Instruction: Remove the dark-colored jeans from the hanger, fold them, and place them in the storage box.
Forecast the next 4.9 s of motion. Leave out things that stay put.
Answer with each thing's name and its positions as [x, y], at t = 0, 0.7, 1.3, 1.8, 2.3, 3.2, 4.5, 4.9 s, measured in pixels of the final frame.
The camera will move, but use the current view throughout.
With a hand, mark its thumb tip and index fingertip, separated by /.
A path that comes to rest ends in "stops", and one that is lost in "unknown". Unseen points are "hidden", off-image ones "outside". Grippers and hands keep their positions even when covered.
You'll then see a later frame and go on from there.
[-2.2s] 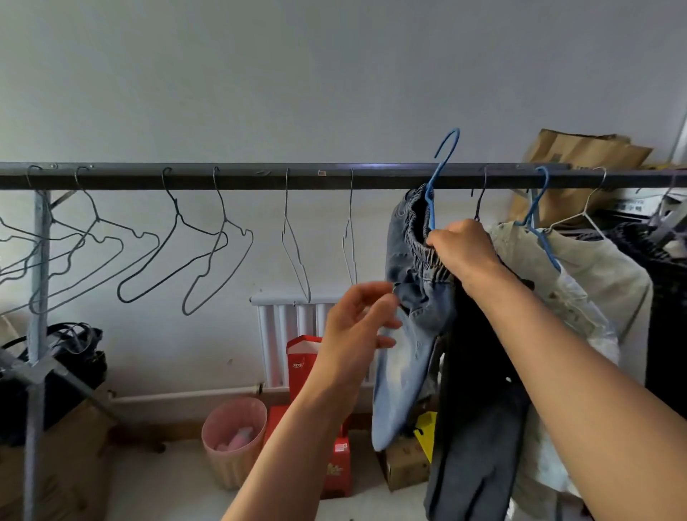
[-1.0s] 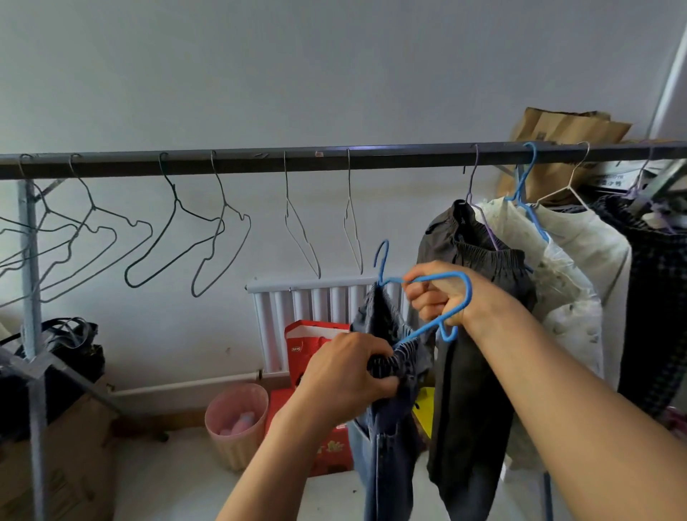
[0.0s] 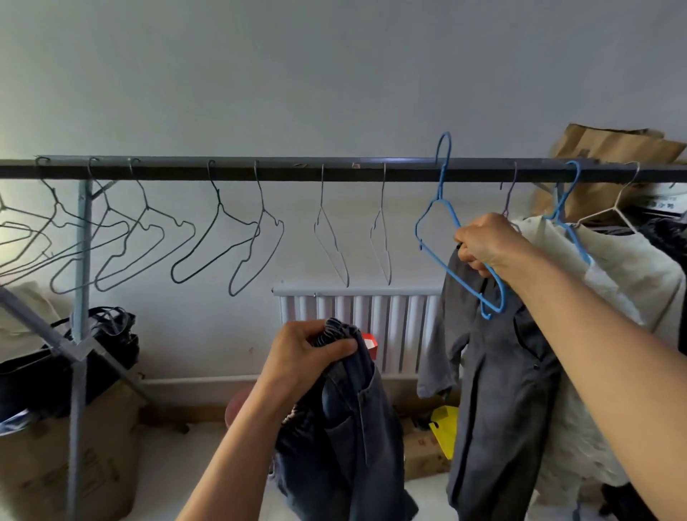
dark blue jeans: [343, 435] [268, 457] [218, 430] [175, 442] [151, 449] [143, 508] [83, 495] [90, 488]
blue plastic hanger: [456, 245] [319, 261] stops
left hand: [353, 343]/[348, 344] [281, 317]/[300, 330] [164, 393]/[165, 393] [137, 332]/[135, 332] [122, 342]/[98, 309] [129, 345]/[143, 363] [25, 379]/[61, 362] outside/[49, 433]
right hand: [462, 238]/[457, 244] [266, 352]/[292, 305] [239, 289]/[244, 294] [235, 327]/[241, 287] [237, 333]/[247, 333] [88, 424]/[143, 347] [135, 430]/[133, 417] [171, 351]/[146, 359]

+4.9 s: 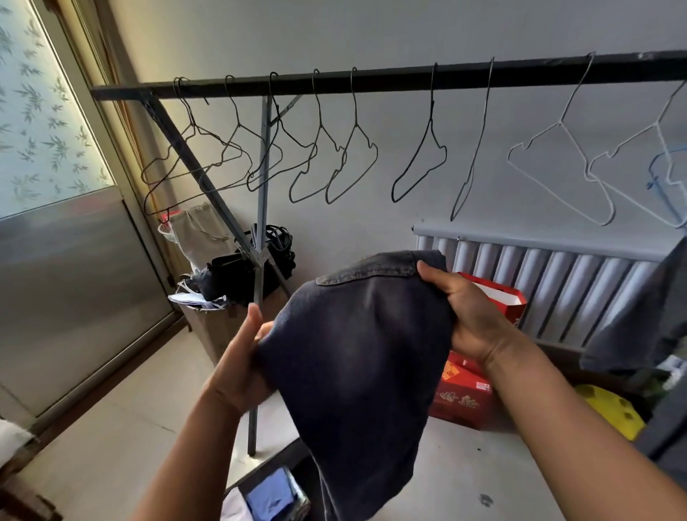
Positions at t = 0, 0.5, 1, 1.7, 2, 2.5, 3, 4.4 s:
dark blue jeans: [360, 371] [360, 372] [380, 374] [375, 337] [388, 343] [351, 354] [367, 343] [332, 356]
left hand: [265, 309]/[315, 318] [329, 311]/[329, 298] [332, 286]/[299, 252] [322, 286]/[311, 271] [341, 263]/[327, 258] [354, 246]/[332, 248] [376, 215]/[349, 229] [319, 330]/[320, 318]
right hand: [410, 267]/[391, 271] [401, 343]/[397, 305] [426, 269]/[440, 259] [432, 267]/[431, 257] [441, 247]/[442, 242] [365, 297]/[378, 281] [374, 302]/[369, 295] [342, 363]/[339, 272]

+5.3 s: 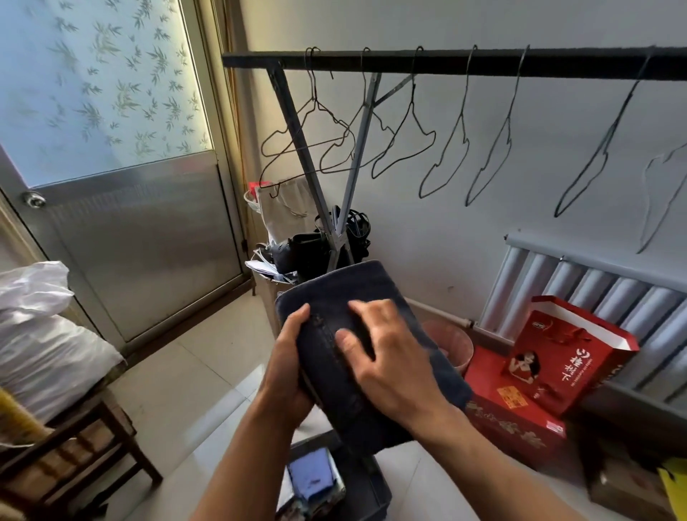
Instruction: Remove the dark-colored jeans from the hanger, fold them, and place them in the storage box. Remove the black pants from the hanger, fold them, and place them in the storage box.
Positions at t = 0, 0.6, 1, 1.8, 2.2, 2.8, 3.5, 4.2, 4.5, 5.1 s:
dark blue jeans: [360, 354] [293, 371] [273, 397] [312, 470] [323, 502] [322, 490] [336, 487] [336, 487] hidden hidden
left hand: [311, 306]/[339, 318] [218, 303]/[244, 319] [221, 324]/[216, 350] [286, 457]/[267, 456] [298, 496]/[290, 482] [300, 486]/[293, 475] [305, 408]/[308, 407] [412, 334]/[420, 333] [570, 348]/[583, 352] outside
right hand: [342, 326]/[353, 297] [294, 309]/[286, 317] [264, 341]/[266, 336] [310, 450]/[316, 440] [327, 477]/[327, 470] [327, 467]/[335, 452] [329, 412]/[328, 407] [461, 360]/[451, 351] [640, 381]/[624, 368] outside

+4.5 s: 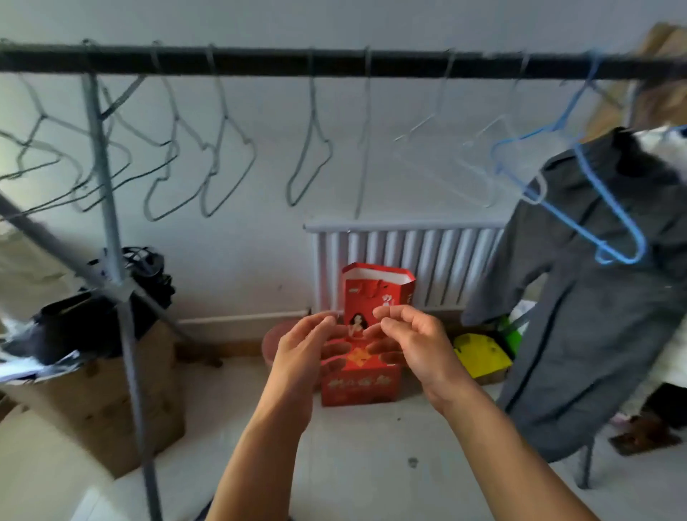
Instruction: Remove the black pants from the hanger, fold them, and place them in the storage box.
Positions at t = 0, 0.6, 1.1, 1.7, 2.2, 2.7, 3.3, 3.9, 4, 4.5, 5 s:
black pants: [585, 301] [585, 301] [586, 278] [615, 302] [587, 334] [587, 339] [579, 337] [558, 329] [571, 331] [645, 328] [602, 346]
purple wire hanger: hidden outside [647, 139] [656, 128] [647, 205] [646, 209] [648, 134] [566, 169] stops
left hand: [332, 319]/[342, 317] [613, 263]/[619, 263] [667, 217]/[672, 217] outside outside outside/[676, 282] [664, 240]/[652, 259] [652, 216]/[662, 224] [664, 209]/[678, 215] outside/[682, 253] [612, 258]/[612, 250]
right hand: [383, 320]/[371, 316] outside [654, 169]/[649, 187] [683, 166]/[681, 169] [674, 199]/[685, 208] [683, 174]/outside outside outside outside/[686, 178] outside outside

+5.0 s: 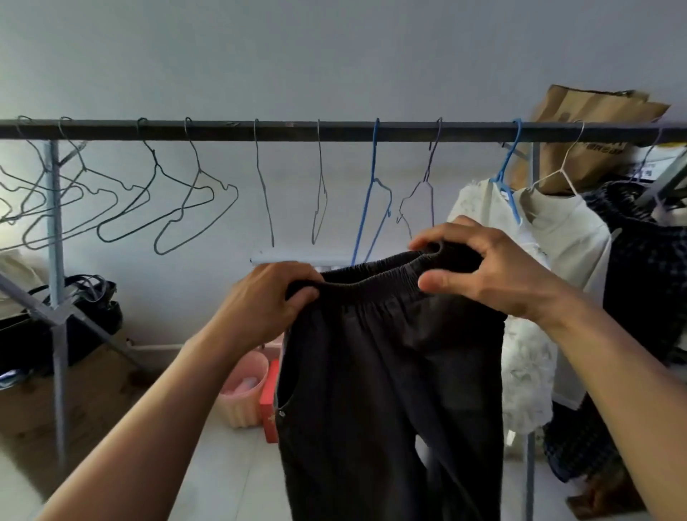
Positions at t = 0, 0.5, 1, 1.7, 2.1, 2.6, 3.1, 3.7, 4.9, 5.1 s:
black pants: [392, 376] [298, 395] [227, 415] [102, 442] [112, 403] [159, 363] [184, 343] [143, 387] [95, 454] [90, 462]
left hand: [315, 289]/[328, 283] [276, 290]/[226, 298] [175, 299]/[158, 314] [43, 279]/[57, 282] [55, 326]/[72, 310] [79, 391]/[127, 418] [118, 367]/[139, 370] [15, 360]/[43, 367] outside outside
right hand: [417, 276]/[411, 249] [362, 283]/[376, 281] [239, 300]/[244, 265] [119, 307]/[141, 257] [111, 257]/[126, 228] [137, 217]/[137, 198] [188, 213]/[185, 197] [228, 226]/[228, 238] [147, 319]/[182, 327] [152, 331]/[185, 303]

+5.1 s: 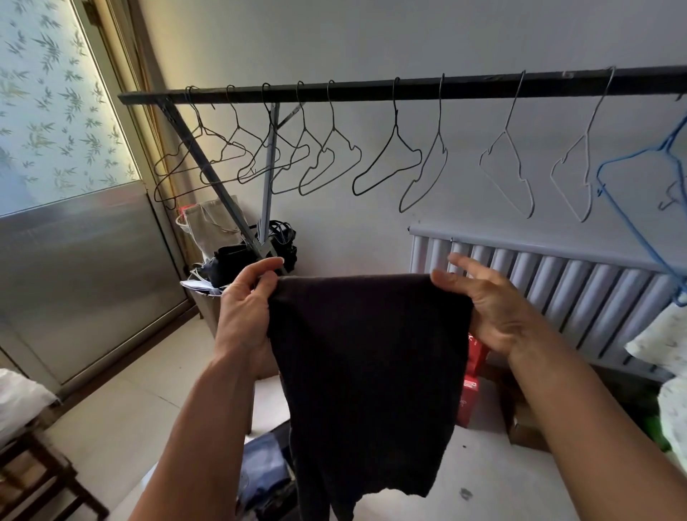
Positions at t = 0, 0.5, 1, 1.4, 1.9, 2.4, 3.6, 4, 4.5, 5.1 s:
black pants: [370, 381] [372, 359] [368, 351] [387, 356] [357, 382] [357, 380] [246, 356] [252, 335] [244, 329] [210, 380]
left hand: [281, 274]/[281, 256] [289, 283]/[289, 277] [261, 242]/[278, 245] [320, 322]/[328, 321] [304, 297]/[313, 303] [294, 317]/[272, 295] [186, 290]/[195, 300] [190, 318]/[198, 327] [190, 322]/[178, 319] [183, 384]/[170, 378]
right hand: [427, 284]/[433, 263] [437, 276]/[432, 272] [438, 213]/[430, 217] [448, 212]/[440, 214] [413, 319]/[402, 306] [396, 300]/[416, 264] [287, 268]/[283, 285] [285, 259]/[289, 282] [280, 299]/[285, 291] [236, 364]/[234, 348]

